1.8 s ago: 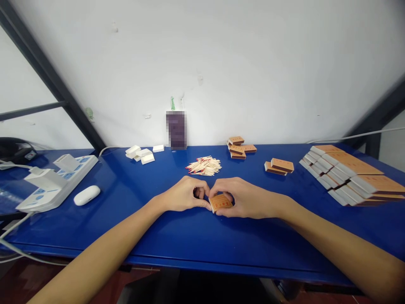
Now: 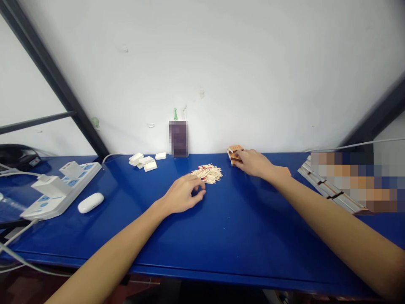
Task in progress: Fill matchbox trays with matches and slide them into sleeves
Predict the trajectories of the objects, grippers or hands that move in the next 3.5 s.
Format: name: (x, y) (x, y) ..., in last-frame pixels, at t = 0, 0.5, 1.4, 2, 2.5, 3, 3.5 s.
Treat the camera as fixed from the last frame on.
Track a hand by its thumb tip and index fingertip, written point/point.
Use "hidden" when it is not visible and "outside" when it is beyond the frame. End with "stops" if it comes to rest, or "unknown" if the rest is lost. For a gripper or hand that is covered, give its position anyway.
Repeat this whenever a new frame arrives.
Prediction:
brown matchbox sleeve: (235, 156) (230, 171) hidden hidden (248, 187) hidden hidden
empty white matchbox tray: (150, 166) (167, 178) (211, 206) stops
left hand: (204, 192)/(204, 192) (166, 168)/(166, 161) (219, 206)/(221, 204) (196, 185)/(201, 181) (198, 186)/(202, 184) (201, 188)/(202, 189) (199, 186)/(198, 189)
right hand: (235, 163)/(235, 159) (234, 177)/(227, 168) (219, 188)/(216, 187) (217, 188)/(218, 192) (211, 187)/(213, 193) (217, 189)/(214, 193) (216, 192)/(215, 197)

